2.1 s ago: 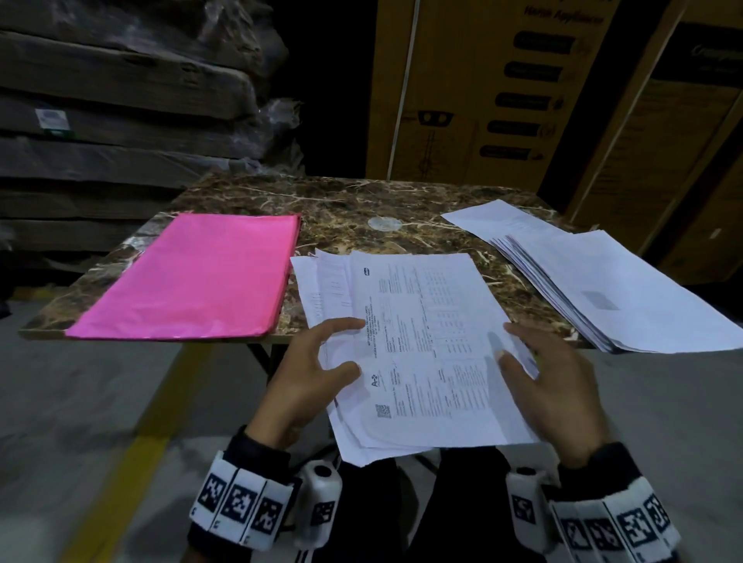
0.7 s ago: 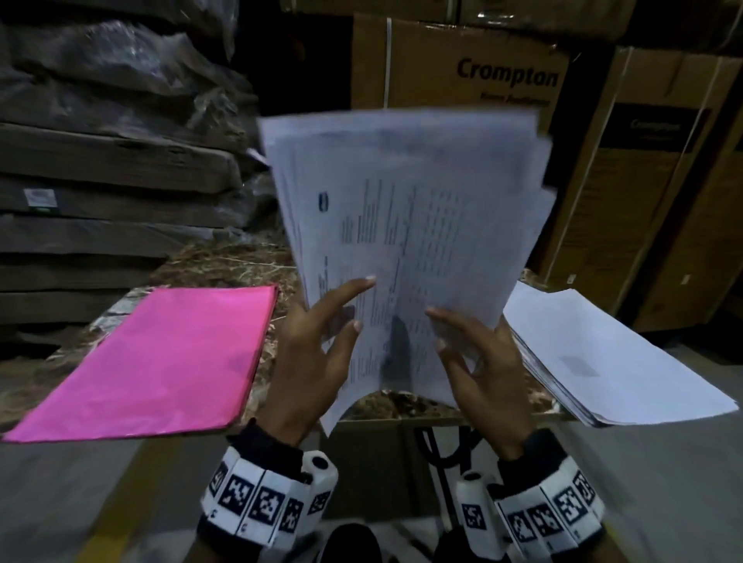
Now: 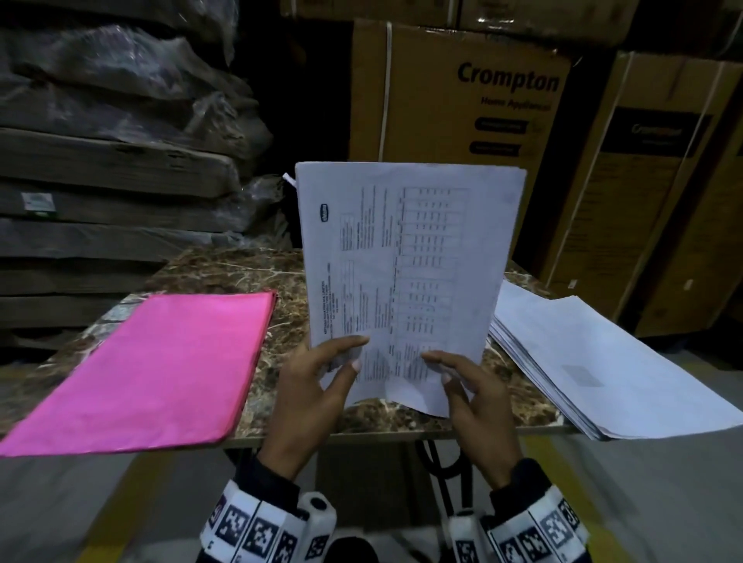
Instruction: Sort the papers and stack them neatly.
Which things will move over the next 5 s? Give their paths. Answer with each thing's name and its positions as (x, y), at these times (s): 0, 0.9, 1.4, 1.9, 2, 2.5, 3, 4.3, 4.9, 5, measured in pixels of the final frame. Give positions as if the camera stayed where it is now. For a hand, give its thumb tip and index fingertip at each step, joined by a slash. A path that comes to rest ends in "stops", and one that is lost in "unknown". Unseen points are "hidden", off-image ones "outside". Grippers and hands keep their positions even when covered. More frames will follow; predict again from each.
bundle of printed invoices: (404, 284) (386, 371) (372, 395) (435, 314) (433, 327) (451, 350) (490, 424) (558, 384) (608, 349) (604, 357)
left hand: (358, 362)/(366, 339) (323, 369)/(324, 356) (289, 402)/(284, 389) (357, 363)/(360, 353) (365, 383)/(371, 370) (367, 393)/(369, 370) (443, 448)/(428, 396) (510, 418)/(502, 375) (585, 364)/(550, 340) (586, 373)/(556, 350)
right hand: (443, 378)/(426, 361) (492, 353)/(465, 343) (492, 390)/(482, 383) (511, 359)/(515, 324) (499, 385)/(497, 347) (519, 420)/(529, 388) (542, 494)/(562, 457) (632, 478)/(644, 437) (691, 392)/(695, 363) (691, 399)/(690, 370)

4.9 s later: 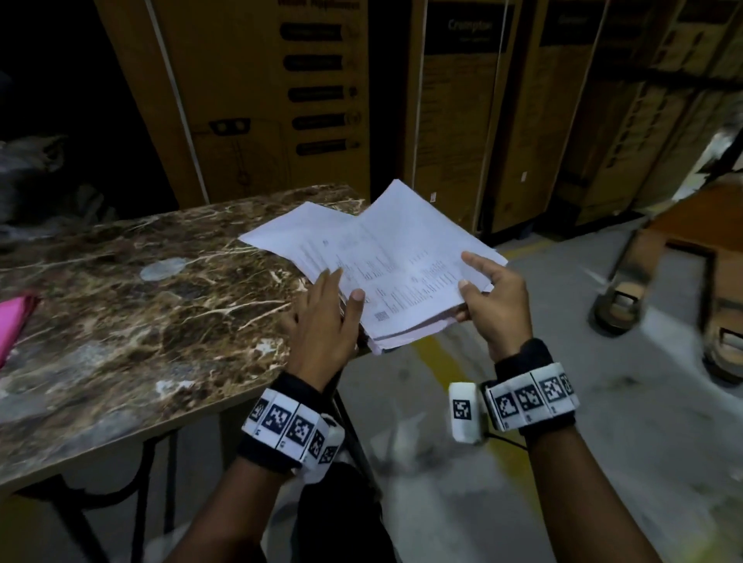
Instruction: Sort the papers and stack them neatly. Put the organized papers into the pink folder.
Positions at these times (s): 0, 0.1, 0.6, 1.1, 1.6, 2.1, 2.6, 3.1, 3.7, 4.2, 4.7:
bundle of printed invoices: (389, 261) (390, 269) (386, 274) (387, 274) (379, 279) hidden hidden hidden hidden hidden hidden
single white sheet: (290, 229) (290, 229) (290, 229) (290, 229) (290, 229) (290, 229) (310, 224) (310, 216) (298, 179) (266, 170) (215, 227)
left hand: (358, 284)/(344, 266) (364, 292)/(352, 274) (359, 300)/(351, 288) (359, 310)/(348, 292) (305, 256)/(294, 242) (285, 248)/(273, 230) (277, 234)/(247, 219) (291, 222)/(280, 193) (277, 204)/(282, 202) (239, 183)/(230, 165) (156, 202)/(140, 172)
right hand: (461, 281)/(464, 253) (465, 286)/(466, 260) (461, 293)/(466, 266) (471, 285)/(477, 263) (391, 241)/(394, 231) (326, 252)/(329, 221) (322, 280)/(330, 246) (324, 279)/(335, 250) (307, 278)/(318, 236) (314, 297)/(327, 244) (317, 239)/(329, 234)

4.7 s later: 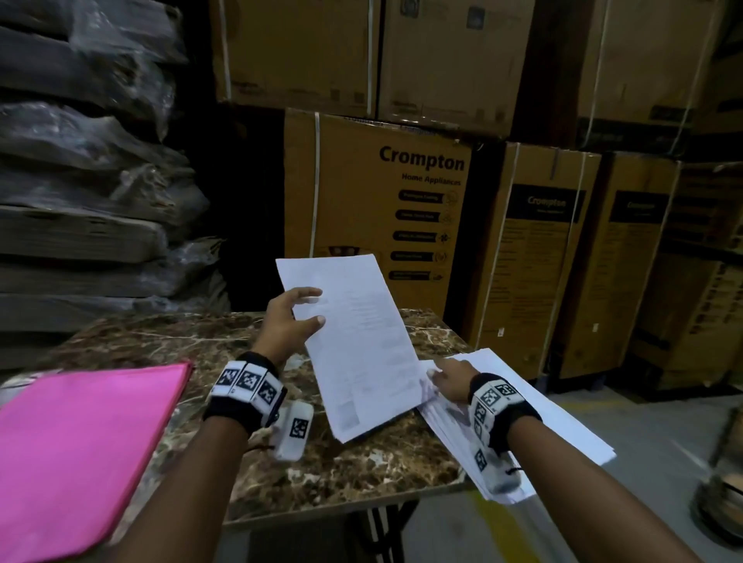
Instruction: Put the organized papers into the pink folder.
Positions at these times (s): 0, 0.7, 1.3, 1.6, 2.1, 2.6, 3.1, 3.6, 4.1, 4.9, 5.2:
thick stack of white papers: (505, 418) (505, 418) (505, 418) (505, 418) (505, 418) (501, 421) (500, 425) (501, 424) (491, 426) (495, 417) (492, 380)
single white sheet: (354, 342) (341, 382) (454, 397) (485, 413) (496, 411) (500, 416) (499, 420) hidden hidden hidden hidden
left hand: (322, 318)/(318, 295) (302, 340)/(302, 323) (406, 355)/(395, 327) (449, 398)/(410, 354) (481, 449)/(448, 407) (485, 447)/(452, 409) (478, 444)/(446, 413) (479, 442)/(448, 412) (475, 441)/(445, 410) (460, 430)/(439, 405) (435, 401)/(412, 376)
right hand: (427, 366)/(433, 362) (428, 429)/(408, 418) (545, 394)/(539, 381) (574, 428)/(566, 417) (587, 445)/(577, 430) (555, 437)/(568, 415) (552, 446)/(562, 417) (560, 424)/(562, 386) (550, 437)/(575, 432) (552, 411)/(549, 371) (520, 330)/(502, 304)

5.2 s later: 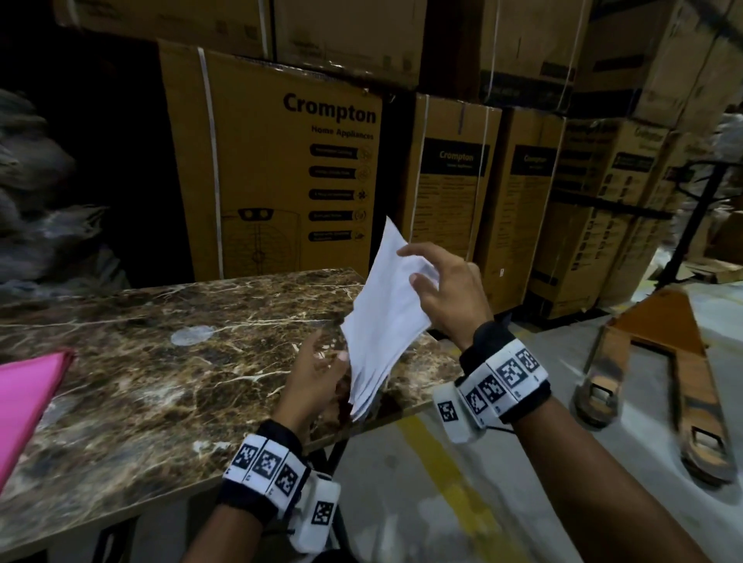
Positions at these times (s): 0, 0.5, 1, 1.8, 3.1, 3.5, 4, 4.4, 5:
thick stack of white papers: (385, 319) (326, 295) (275, 390) (179, 285) (84, 287) (81, 303) (92, 286) (147, 284) (138, 289)
left hand: (345, 349)/(325, 329) (292, 315)/(313, 313) (249, 384)/(255, 356) (189, 347)/(201, 295) (147, 248)/(80, 178) (149, 259)/(56, 180) (166, 314)/(114, 242) (150, 374)/(180, 363) (168, 364)/(180, 349)
right hand: (414, 271)/(396, 248) (387, 244)/(377, 221) (362, 367)/(355, 353) (303, 331)/(265, 291) (239, 239)/(257, 180) (228, 238)/(241, 198) (282, 311)/(253, 275) (264, 322)/(244, 307) (256, 343)/(231, 315)

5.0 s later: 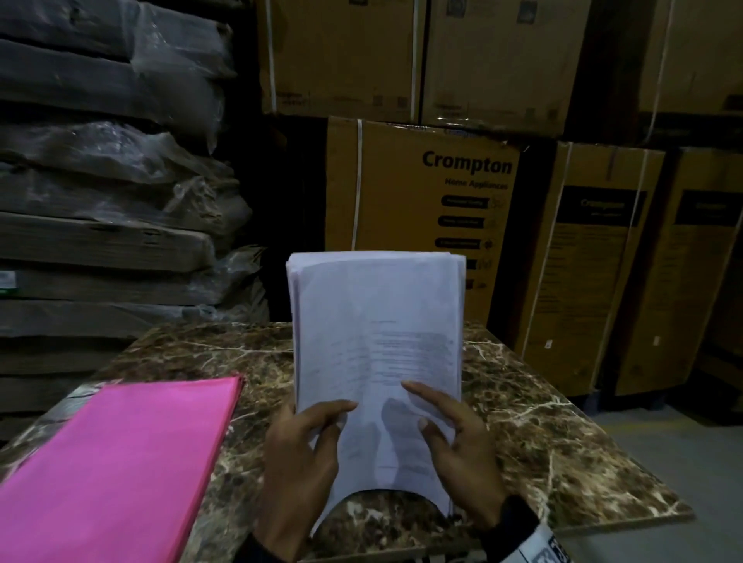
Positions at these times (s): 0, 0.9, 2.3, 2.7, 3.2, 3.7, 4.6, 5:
thick stack of white papers: (377, 371) (359, 357) (387, 441) (386, 386) (390, 395) (388, 400) stops
left hand: (339, 421)/(359, 411) (349, 423)/(348, 417) (306, 442)/(305, 426) (304, 401)/(307, 382) (331, 396)/(326, 342) (333, 385)/(303, 332) (327, 428)/(328, 426) (327, 421)/(327, 413)
right hand: (419, 412)/(407, 383) (465, 412)/(430, 398) (482, 416)/(473, 406) (460, 401)/(450, 395) (457, 393)/(452, 359) (454, 377)/(466, 331) (442, 417)/(437, 414) (437, 409)/(435, 393)

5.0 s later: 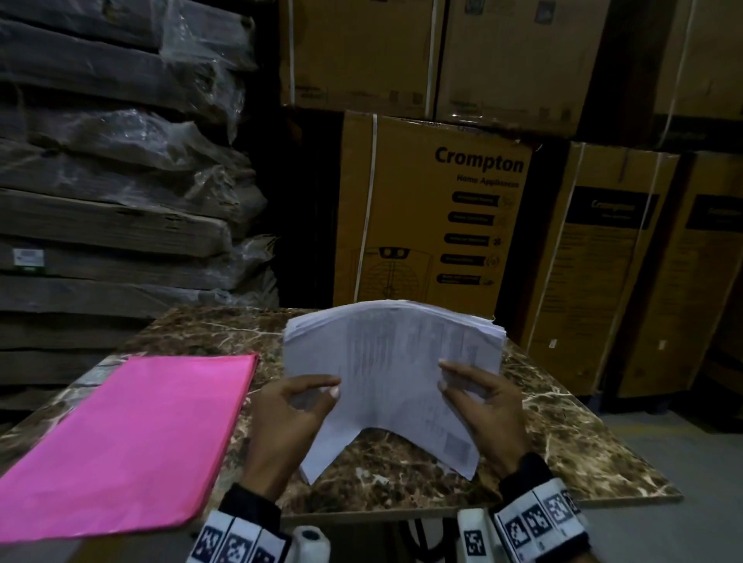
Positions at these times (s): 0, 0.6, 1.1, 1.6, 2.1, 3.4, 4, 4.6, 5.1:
thick stack of white papers: (392, 371) (395, 374) (402, 402) (392, 420) (381, 425) (351, 428) (363, 436) (368, 445) (371, 470)
pink folder: (139, 441) (139, 441) (139, 441) (139, 441) (139, 441) (139, 441) (156, 443) (176, 448) (175, 442)
left hand: (340, 391)/(341, 383) (340, 384)/(338, 372) (339, 417)/(339, 404) (311, 427)/(311, 413) (309, 421)/(312, 400) (234, 453)/(210, 452) (244, 458)/(223, 471) (220, 468)/(211, 491) (219, 448)/(217, 462)
right hand: (441, 386)/(440, 370) (444, 375)/(449, 357) (459, 422)/(464, 404) (475, 415)/(479, 398) (431, 382)/(410, 386) (388, 413)/(379, 401) (398, 423)/(390, 402) (401, 430)/(394, 400) (397, 441)/(383, 413)

